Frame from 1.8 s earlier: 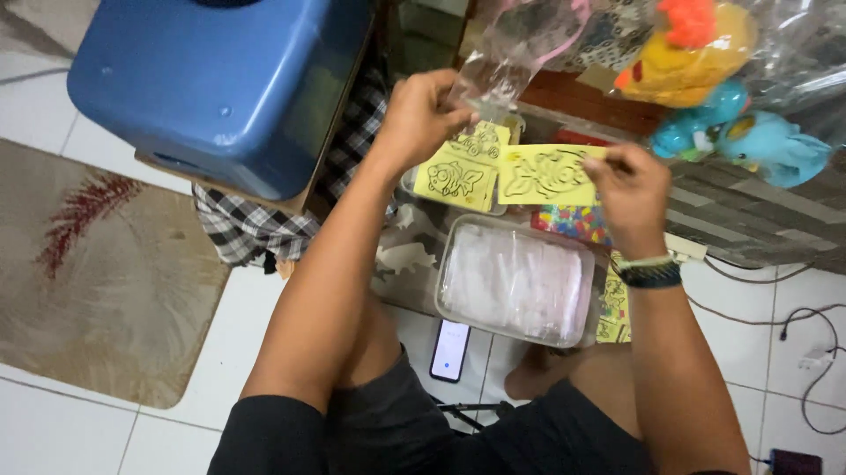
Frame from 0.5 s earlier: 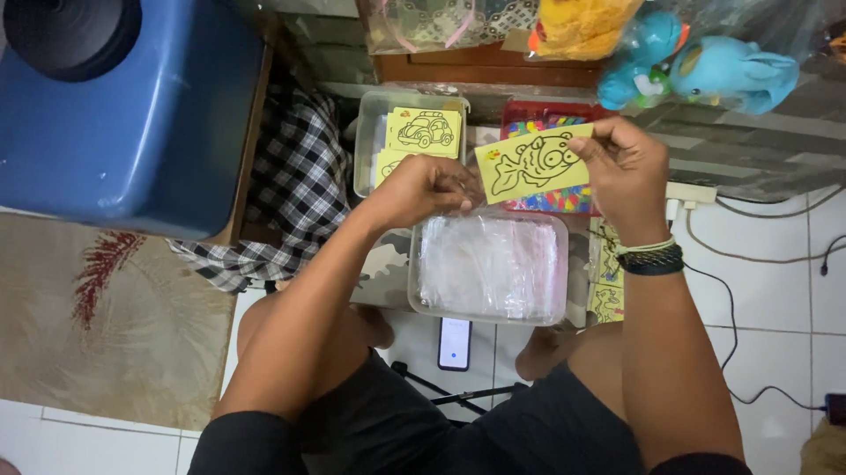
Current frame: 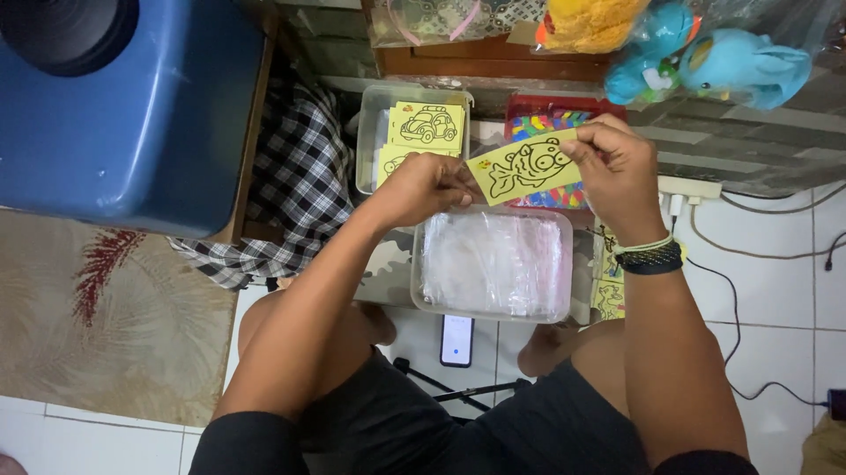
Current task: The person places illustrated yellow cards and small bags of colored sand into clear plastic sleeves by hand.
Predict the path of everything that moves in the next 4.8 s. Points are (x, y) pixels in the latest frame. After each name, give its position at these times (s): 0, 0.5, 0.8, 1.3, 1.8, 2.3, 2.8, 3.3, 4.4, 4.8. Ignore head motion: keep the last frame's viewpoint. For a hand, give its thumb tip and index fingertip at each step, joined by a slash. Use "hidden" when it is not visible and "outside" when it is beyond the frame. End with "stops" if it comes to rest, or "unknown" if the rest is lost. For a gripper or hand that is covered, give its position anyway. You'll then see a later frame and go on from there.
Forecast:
yellow fish card: (525, 168) (501, 183) (483, 187) (476, 179) (468, 192) (477, 187) (454, 172) (447, 166) (474, 187) (479, 191)
clear plastic sleeve: (478, 182) (492, 178) (490, 177) (488, 165) (481, 176) (488, 169) (465, 151) (458, 143) (486, 172) (493, 175)
strip of colored sand bags: hidden hidden hidden hidden hidden hidden hidden hidden (544, 134) (522, 154)
left hand: (465, 207)/(471, 194) (475, 201)/(481, 191) (475, 197)/(476, 188) (477, 181)/(477, 173) (474, 185)/(476, 176) (471, 189)/(468, 184) (449, 172)/(442, 173) (445, 166)/(443, 163) (461, 192)/(464, 175) (464, 197)/(471, 179)
right hand: (559, 144)/(561, 151) (521, 155)/(534, 151) (517, 162)/(512, 152) (543, 158)/(540, 163) (500, 188)/(500, 171) (520, 163)/(518, 159) (548, 165)/(556, 168) (574, 156)/(574, 156) (541, 147)/(544, 135) (519, 163)/(525, 148)

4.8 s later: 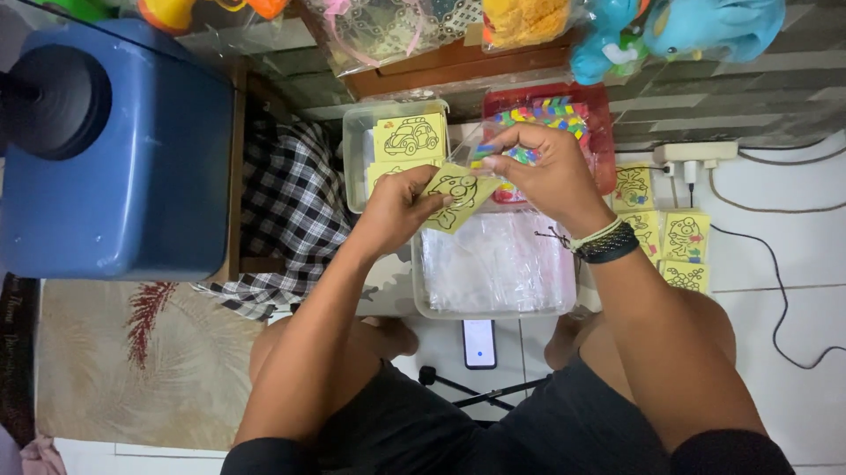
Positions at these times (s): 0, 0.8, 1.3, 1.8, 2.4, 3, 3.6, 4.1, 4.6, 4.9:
yellow fish card: (457, 197) (456, 194) (453, 192) (391, 152) (387, 157) (390, 155) (387, 152) (373, 146) (355, 139) (360, 140)
clear plastic sleeve: (465, 179) (465, 178) (463, 174) (393, 128) (390, 135) (391, 133) (388, 132) (374, 132) (355, 130) (360, 129)
strip of colored sand bags: (486, 156) (475, 164) (465, 182) (408, 139) (401, 147) (402, 146) (400, 143) (385, 138) (365, 127) (370, 130)
left hand: (444, 204)/(448, 186) (444, 199)/(448, 180) (443, 198)/(447, 185) (387, 157)/(384, 142) (379, 162)/(378, 145) (379, 162)/(377, 143) (379, 158)/(377, 142) (365, 155)/(357, 134) (347, 146)/(338, 124) (351, 149)/(340, 124)
right hand: (485, 165)/(488, 150) (491, 156)/(490, 144) (482, 170)/(482, 162) (495, 144)/(484, 139) (474, 195)/(462, 188) (474, 161)/(460, 147) (459, 170)/(460, 160) (406, 187)/(397, 176) (419, 180)/(414, 174) (415, 194)/(420, 191)

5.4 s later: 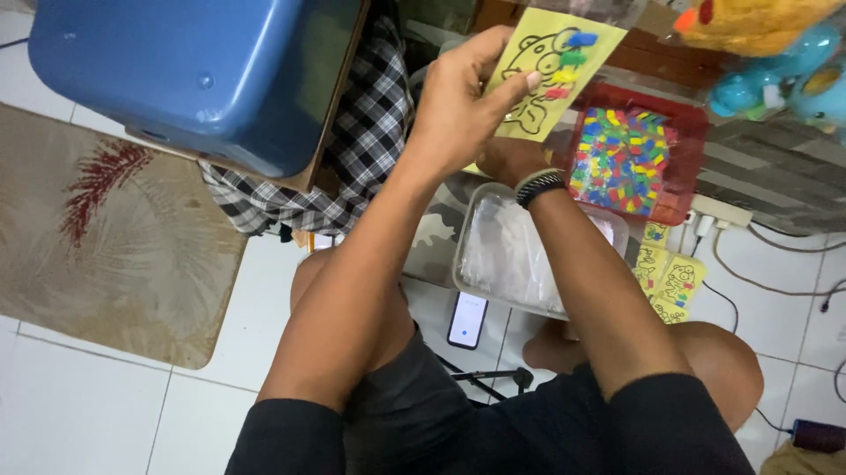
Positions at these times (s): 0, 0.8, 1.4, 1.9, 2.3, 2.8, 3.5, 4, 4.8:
yellow fish card: (549, 73) (609, 169) (601, 204) (601, 202) (613, 195) (616, 195) (603, 188) (611, 193) (621, 180)
clear plastic sleeve: (559, 55) (629, 152) (619, 191) (616, 189) (629, 183) (625, 179) (613, 173) (623, 171) (630, 167)
strip of colored sand bags: (568, 67) (626, 168) (615, 207) (617, 205) (630, 198) (605, 212) (590, 205) (593, 213) (603, 201)
thin wooden stick: hidden (757, 155) (673, 179) hidden hidden hidden hidden hidden hidden
left hand: (531, 82)/(535, 55) (588, 172)/(592, 151) (586, 208)/(593, 194) (587, 206)/(599, 190) (591, 197)/(600, 182) (603, 190)/(615, 169) (608, 168)/(617, 163) (598, 145)/(617, 116) (613, 161)/(637, 137)
right hand: (485, 152)/(486, 138) (786, 166)/(832, 160) (690, 174)/(706, 164) (697, 157)/(687, 159) (662, 190)/(677, 167) (660, 177)/(669, 177) (638, 177)/(641, 171) (670, 159)/(650, 179) (676, 161)/(723, 106)

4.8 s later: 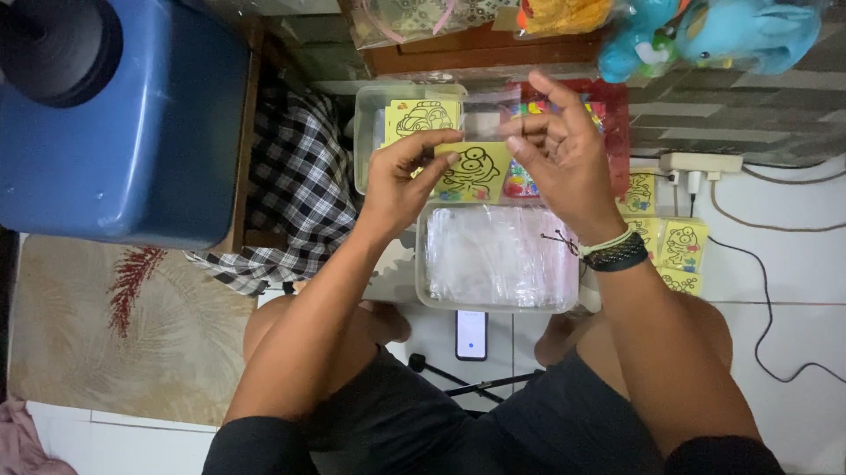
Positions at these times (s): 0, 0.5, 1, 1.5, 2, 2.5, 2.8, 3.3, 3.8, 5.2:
yellow fish card: (471, 172) (464, 170) (465, 168) (476, 174) (485, 173) (569, 157) (677, 157) (709, 198) (654, 236) hidden
clear plastic sleeve: (473, 158) (466, 160) (466, 159) (476, 172) (485, 173) (569, 157) (677, 157) (709, 198) (654, 236) hidden
strip of colored sand bags: (463, 194) (458, 190) (459, 184) (470, 199) (486, 208) (571, 197) (675, 181) (700, 220) (653, 254) hidden
left hand: (459, 158)/(463, 133) (450, 157)/(454, 133) (446, 150)/(450, 143) (450, 165)/(453, 152) (459, 157)/(448, 157) (474, 194)/(478, 187) (468, 242)/(478, 222) (451, 256)/(460, 227) (456, 246)/(467, 222) (458, 208)/(461, 189)
right hand: (512, 141)/(529, 84) (501, 155)/(496, 134) (496, 153)/(497, 147) (508, 151)/(506, 145) (519, 160)/(527, 153) (605, 152)/(611, 143) (717, 157)/(724, 160) (735, 204)/(734, 202) (680, 235)/(677, 232) (508, 198)/(521, 133)

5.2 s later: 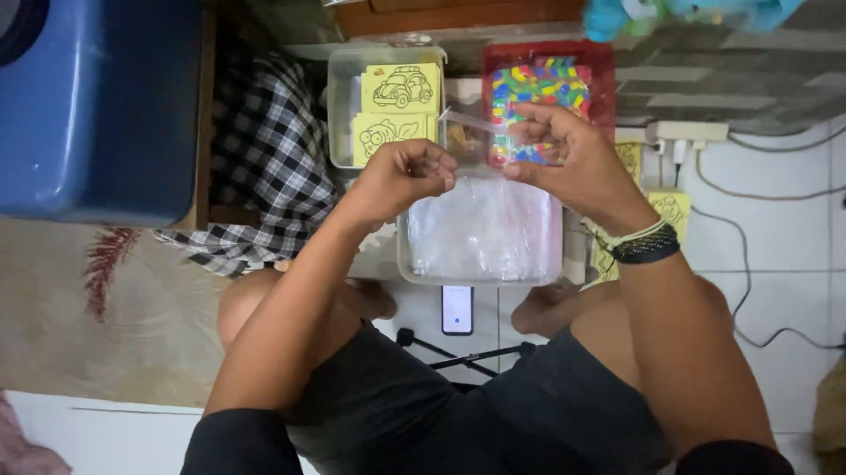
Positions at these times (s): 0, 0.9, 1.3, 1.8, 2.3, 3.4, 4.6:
clear plastic sleeve: (473, 142) (445, 134) (452, 139) (419, 56) (344, 40) (341, 27) (465, 151)
yellow big-eyed fish card: (393, 136) (393, 136) (393, 136) (393, 136) (393, 136) (447, 105) (512, 77)
left hand: (453, 187)/(456, 167) (440, 145)/(445, 132) (442, 145)/(446, 132) (394, 111)/(400, 99) (337, 86)/(333, 70) (335, 80)/(333, 68) (435, 152)/(441, 141)
right hand: (504, 175)/(517, 108) (452, 142)/(464, 102) (455, 143)/(463, 124) (479, 102)/(478, 82) (403, 150)/(404, 111) (482, 115)/(480, 100) (551, 55)/(564, 43)

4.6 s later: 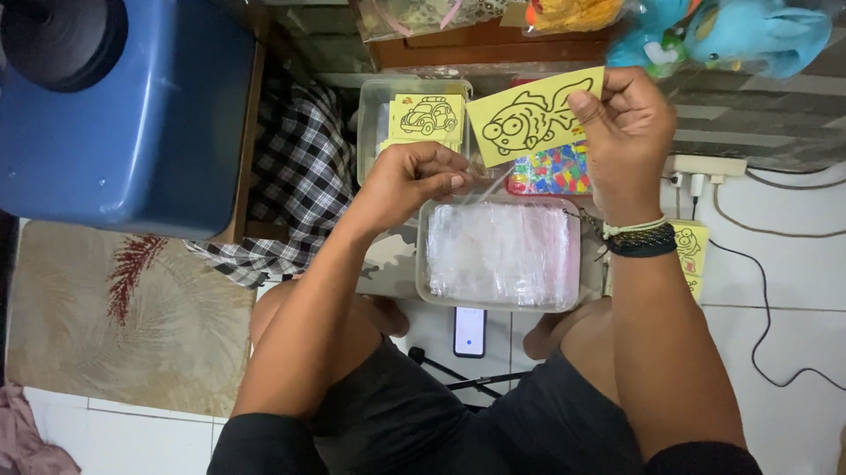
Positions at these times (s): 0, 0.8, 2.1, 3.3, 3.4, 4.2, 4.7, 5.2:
clear plastic sleeve: (486, 182) (480, 187) (473, 166) (463, 142) (463, 142) (462, 131) (489, 162) (494, 175)
yellow big-eyed fish card: (535, 117) (524, 141) (466, 187) (463, 161) (463, 160) (461, 154) (475, 176) (482, 189)
strip of colored sand bags: hidden hidden hidden hidden hidden (574, 104) (549, 118) (521, 155)
left hand: (458, 182)/(464, 171) (467, 192)/(476, 185) (463, 176)/(466, 168) (441, 160)/(432, 161) (439, 159)/(435, 157) (441, 157)/(440, 149) (463, 180)/(464, 169) (472, 193)/(474, 182)
right hand: (573, 99)/(586, 89) (552, 113)/(545, 89) (492, 159)/(490, 152) (549, 167)/(538, 145) (549, 164)/(543, 149) (599, 111)/(605, 96) (579, 115)/(579, 105) (538, 147)/(534, 128)

